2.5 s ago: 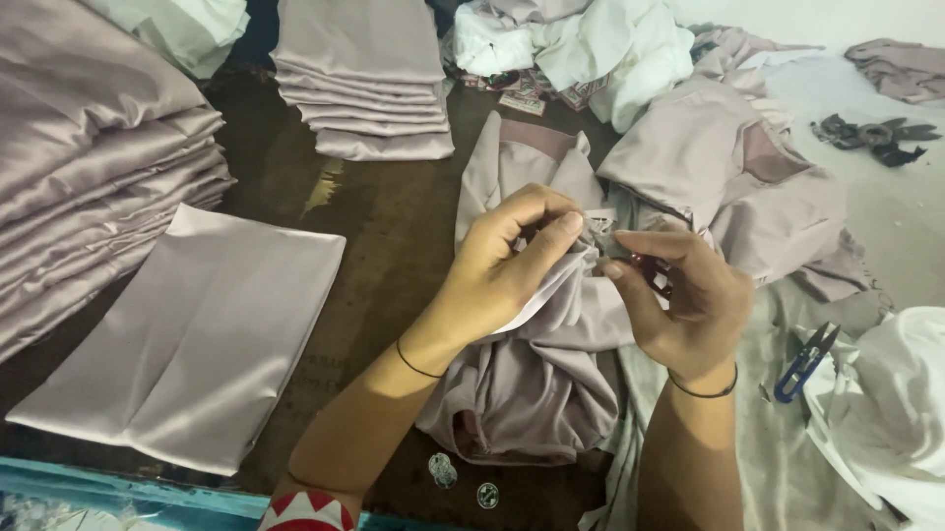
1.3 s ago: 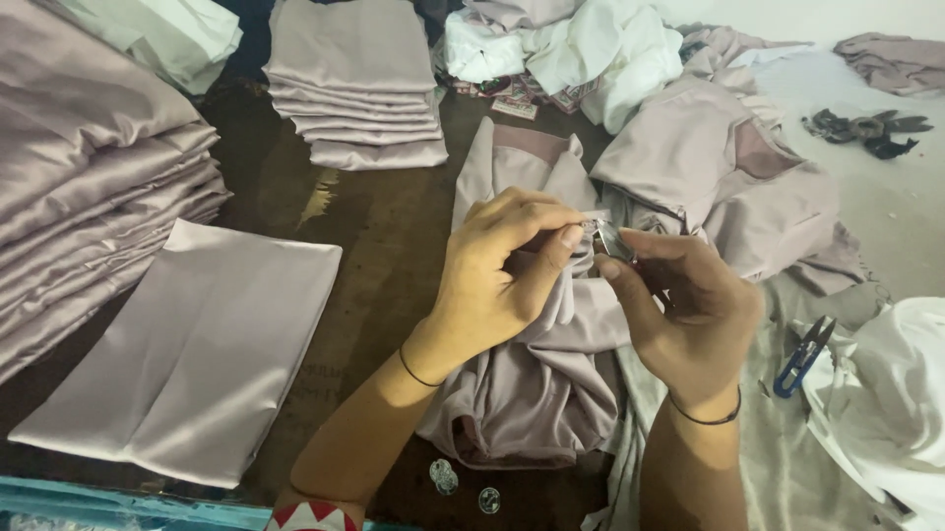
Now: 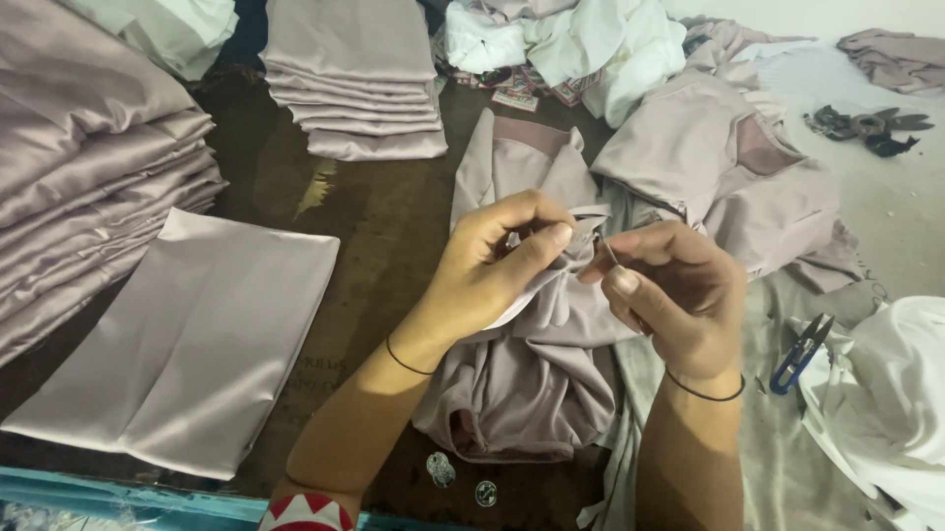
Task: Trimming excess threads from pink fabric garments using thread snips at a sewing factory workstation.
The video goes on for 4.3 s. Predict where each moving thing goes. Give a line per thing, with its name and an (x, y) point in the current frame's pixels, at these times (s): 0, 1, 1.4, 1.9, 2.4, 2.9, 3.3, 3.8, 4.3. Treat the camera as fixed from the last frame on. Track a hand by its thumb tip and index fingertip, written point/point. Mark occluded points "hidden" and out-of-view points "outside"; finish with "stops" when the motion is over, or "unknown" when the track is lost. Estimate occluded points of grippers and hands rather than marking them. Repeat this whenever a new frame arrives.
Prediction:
red-handled thread snips: (616, 263) (612, 282) (614, 278) (638, 257) (649, 230) (607, 234) (617, 236) (648, 234) (658, 238)
left hand: (569, 234)/(573, 254) (572, 246)/(581, 256) (570, 245)/(577, 252) (576, 236)/(572, 192) (559, 257)/(567, 233) (539, 195)/(529, 191) (541, 213)/(511, 216) (559, 242)/(538, 238) (550, 222)/(524, 223)
right hand: (616, 274)/(609, 246) (604, 289)/(602, 265) (612, 280)/(611, 260) (589, 253)/(599, 247) (631, 216)/(623, 219) (558, 238)/(581, 223) (568, 234)/(579, 222) (602, 220)/(602, 221) (596, 257)/(606, 236)

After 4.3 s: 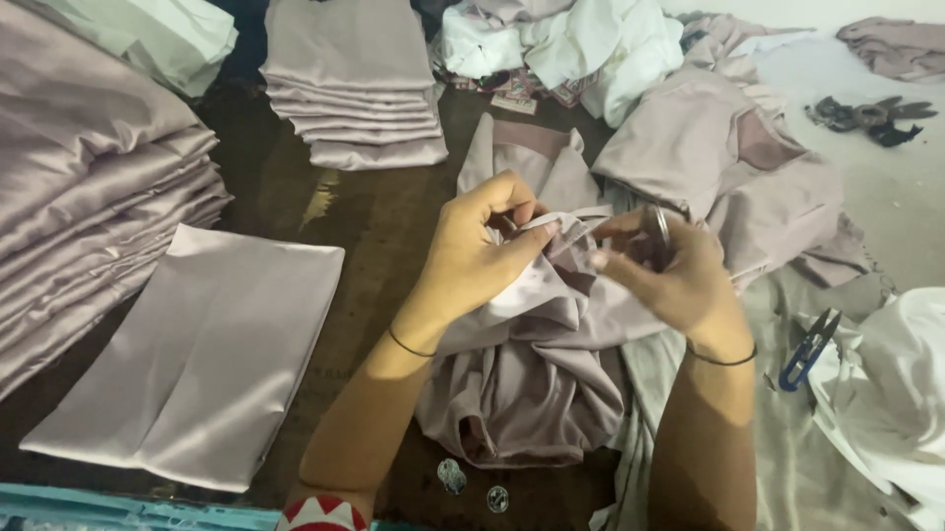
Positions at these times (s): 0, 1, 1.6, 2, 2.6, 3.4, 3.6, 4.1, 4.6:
pink satin garment: (534, 322) (532, 314) (536, 315) (537, 320) (536, 317) (538, 313) (533, 310) (530, 300) (535, 310)
red-handled thread snips: (659, 240) (653, 234) (634, 254) (637, 257) (774, 207) (658, 225) (657, 225) (600, 254) (627, 226)
left hand: (550, 228)/(525, 230) (514, 177)/(535, 164) (517, 182)/(542, 161) (526, 186)/(551, 165) (522, 186)/(550, 171) (538, 230)/(538, 211) (522, 200)/(527, 180) (506, 190)/(508, 189) (518, 212)/(527, 210)
right hand: (598, 261)/(608, 240) (655, 236)/(660, 170) (602, 256)/(618, 214) (605, 254)/(611, 229) (745, 204)/(772, 184) (619, 224)/(617, 219) (619, 216)/(612, 207) (601, 210)/(572, 222) (608, 206)/(593, 239)

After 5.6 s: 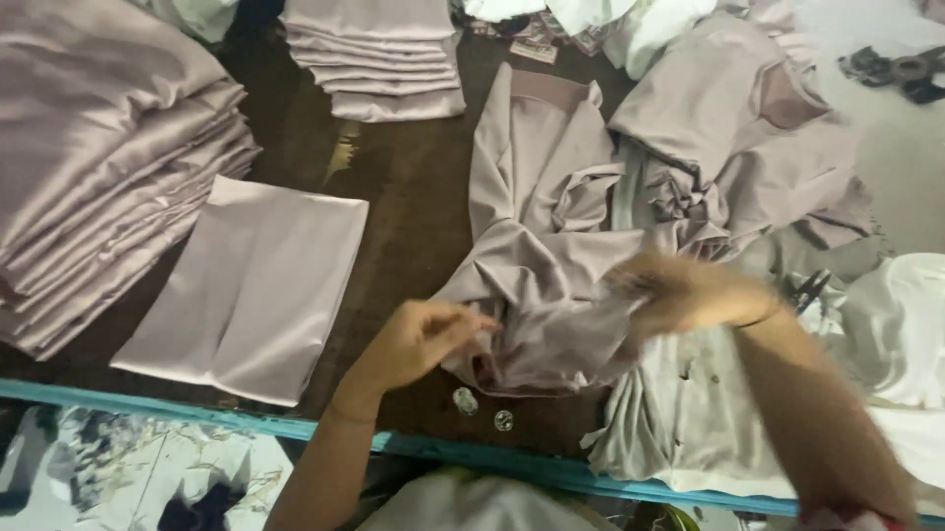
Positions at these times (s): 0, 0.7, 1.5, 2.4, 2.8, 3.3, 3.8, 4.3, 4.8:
pink satin garment: (543, 265) (549, 298) (598, 326) (565, 135) (525, 183) (531, 182) (556, 166) (541, 146) (534, 156)
red-handled thread snips: (638, 283) (693, 374) (747, 462) (649, 322) (612, 269) (632, 310) (732, 191) (733, 162) (651, 175)
left hand: (480, 327)/(499, 327) (504, 447)/(499, 446) (505, 183)/(504, 156) (378, 209)/(369, 205) (573, 380)/(570, 371) (484, 277)/(485, 258) (428, 119)/(441, 131) (384, 87)/(393, 97) (489, 132)/(498, 152)
right hand: (627, 327)/(614, 320) (560, 387)/(564, 364) (721, 473)/(717, 468) (758, 79)/(762, 60) (581, 275)/(594, 254) (623, 313)/(631, 301) (709, 166)/(719, 169) (694, 150)/(697, 156) (618, 168)/(610, 142)

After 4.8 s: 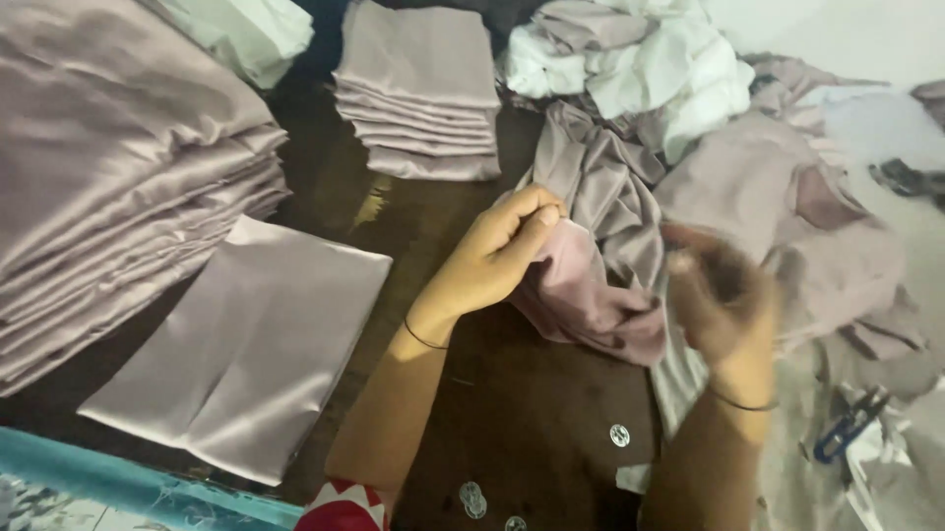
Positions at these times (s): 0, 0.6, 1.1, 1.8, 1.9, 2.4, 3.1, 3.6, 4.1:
pink satin garment: (594, 243) (614, 269) (647, 274) (621, 300) (624, 301) (624, 298) (612, 303) (623, 306) (626, 304)
red-handled thread snips: (721, 277) (822, 318) (878, 340) (894, 352) (878, 352) (825, 332) (708, 349) (712, 345) (691, 361)
left hand: (554, 215)/(558, 235) (542, 242)/(569, 230) (621, 361)/(619, 274) (573, 274)/(562, 286) (599, 282)/(563, 284) (627, 304)/(609, 306) (620, 316)/(582, 314) (624, 322)/(578, 316) (630, 340)/(581, 328)
right hand: (684, 266)/(672, 236) (761, 291)/(757, 298) (817, 288)/(810, 311) (826, 310)/(831, 339) (808, 306)/(815, 327) (798, 323)/(779, 283) (636, 339)/(652, 339) (716, 358)/(716, 279) (664, 375)/(695, 332)

